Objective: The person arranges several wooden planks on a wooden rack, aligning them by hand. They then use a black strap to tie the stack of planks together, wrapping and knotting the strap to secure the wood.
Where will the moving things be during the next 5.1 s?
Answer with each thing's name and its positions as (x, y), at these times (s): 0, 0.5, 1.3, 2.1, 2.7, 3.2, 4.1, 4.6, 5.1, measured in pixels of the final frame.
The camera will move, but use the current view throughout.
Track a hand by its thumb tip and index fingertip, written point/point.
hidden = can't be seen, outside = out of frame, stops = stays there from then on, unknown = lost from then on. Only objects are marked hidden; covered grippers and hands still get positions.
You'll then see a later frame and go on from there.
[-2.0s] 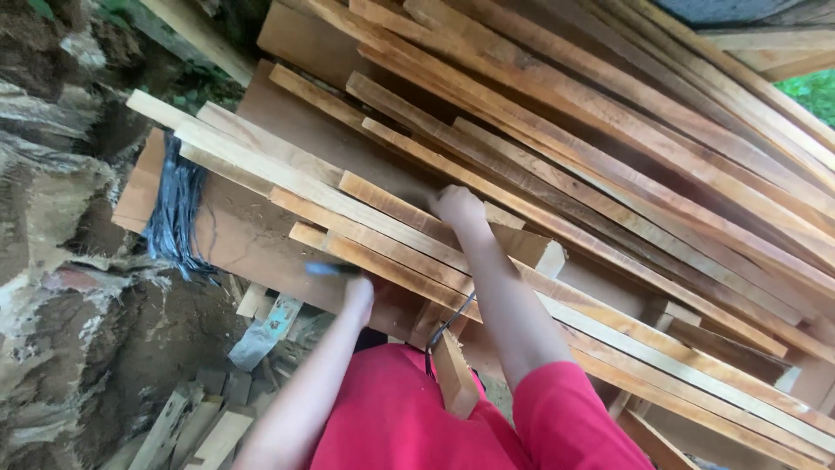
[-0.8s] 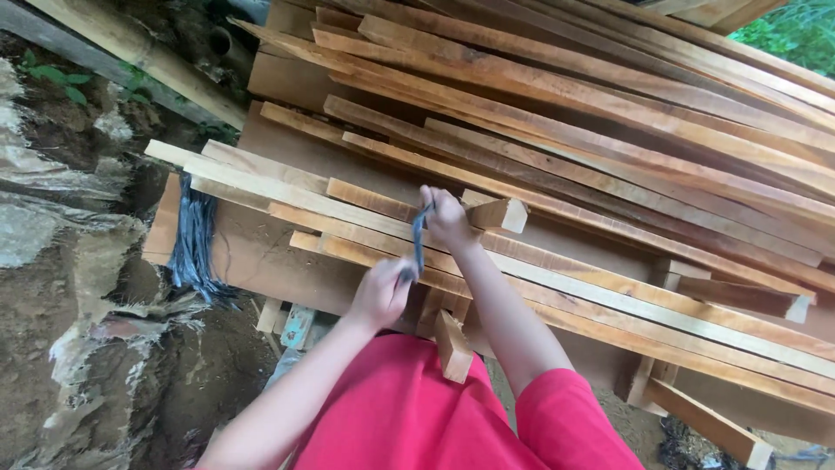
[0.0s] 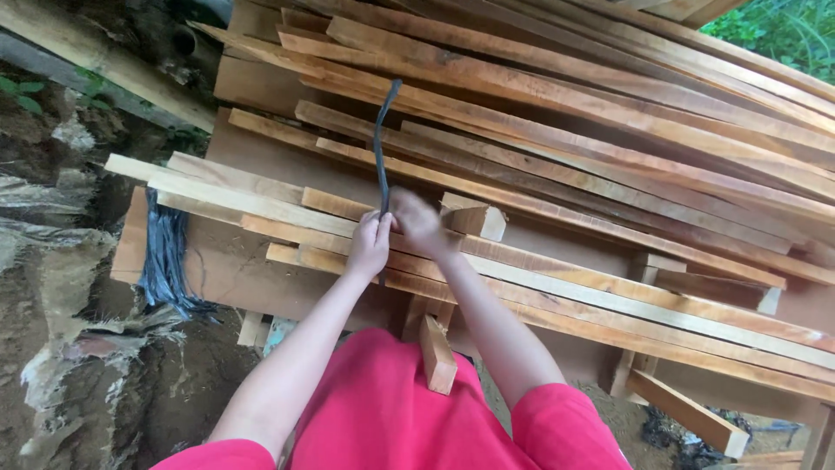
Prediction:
black plastic strap: (385, 209) (380, 213) (388, 234) (400, 218) (399, 208) (391, 209) (389, 217) stops
left hand: (388, 217)/(396, 231) (392, 197)/(392, 219) (378, 228)/(346, 216) (404, 228)/(398, 230) (401, 220)/(398, 222) (398, 218)/(399, 224) (396, 218)/(393, 211) (392, 217)/(374, 208) (399, 217)/(375, 202)
right hand: (400, 206)/(396, 193) (388, 233)/(389, 233) (385, 224)/(391, 234) (405, 219)/(406, 216) (405, 196)/(394, 195) (398, 225)/(395, 224) (396, 202)/(395, 210) (397, 216)/(388, 205) (386, 227)/(397, 222)

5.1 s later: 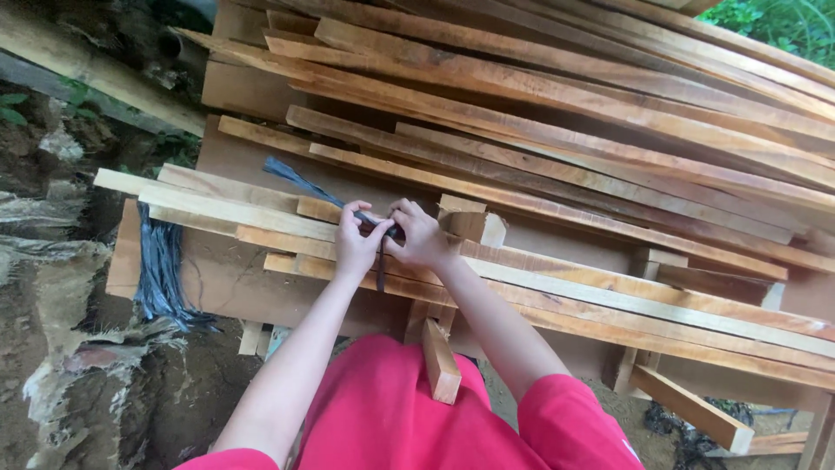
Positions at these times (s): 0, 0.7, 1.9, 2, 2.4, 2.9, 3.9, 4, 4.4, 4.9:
black plastic strap: (384, 230) (390, 233) (398, 219) (397, 222) (399, 229) (402, 227) (408, 241) (410, 242) (412, 240) (406, 239)
left hand: (396, 223)/(371, 209) (384, 264)/(388, 259) (406, 229)/(404, 247) (405, 230)/(402, 247) (402, 247)/(402, 254) (405, 246)/(405, 250) (410, 252)/(405, 260) (416, 253)/(406, 262) stops
right hand: (383, 234)/(394, 229) (401, 223)/(399, 222) (405, 198)/(401, 222) (397, 202)/(400, 216) (396, 197)/(403, 207) (395, 217)/(406, 231) (397, 214)/(402, 226) (402, 213)/(406, 227) (399, 210)/(400, 228) (397, 217)/(402, 227)

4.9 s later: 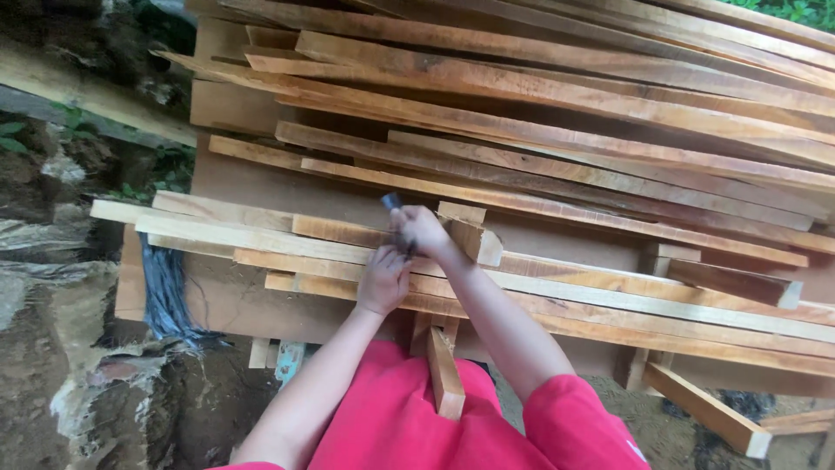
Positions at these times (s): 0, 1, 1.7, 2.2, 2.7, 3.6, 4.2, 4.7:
black plastic strap: (403, 244) (396, 226) (404, 247) (403, 242) (393, 229) (393, 229) (393, 231) (396, 238)
left hand: (414, 261)/(406, 265) (402, 232)/(405, 255) (413, 256)/(405, 271) (411, 251)/(406, 270) (393, 182)/(401, 198) (390, 221)/(386, 219) (389, 224)/(390, 220) (394, 222)/(395, 218)

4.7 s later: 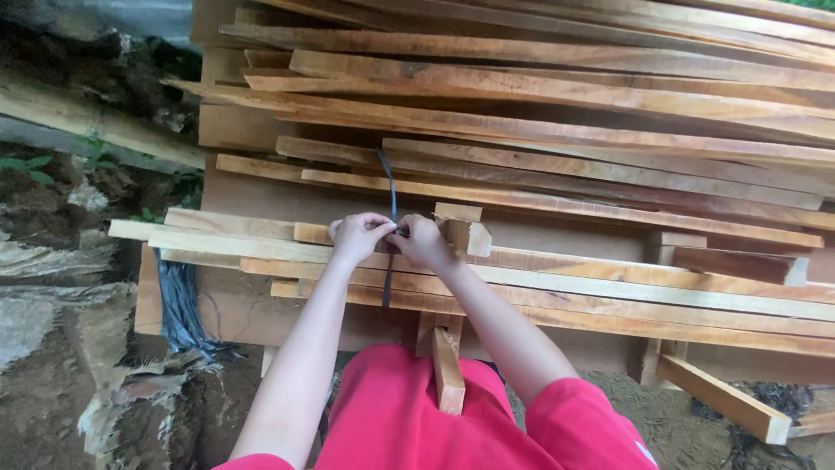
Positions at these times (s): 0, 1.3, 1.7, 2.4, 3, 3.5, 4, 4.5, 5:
black plastic strap: (391, 243) (391, 241) (390, 240) (388, 244) (389, 251) (390, 247) (390, 247) (367, 244) (367, 244)
left hand: (388, 227)/(389, 223) (393, 203)/(391, 206) (396, 214)/(391, 214) (393, 215)/(393, 217) (387, 212)/(392, 212) (387, 211)/(393, 213) (387, 208)/(392, 210) (278, 255)/(283, 245) (203, 341)/(201, 336)
right hand: (392, 240)/(400, 237) (403, 239)/(409, 245) (397, 244)/(399, 240) (398, 227)/(393, 233) (393, 238)/(394, 242) (396, 242)/(396, 254) (393, 242)/(392, 253) (362, 245)/(375, 234) (289, 280)/(322, 260)

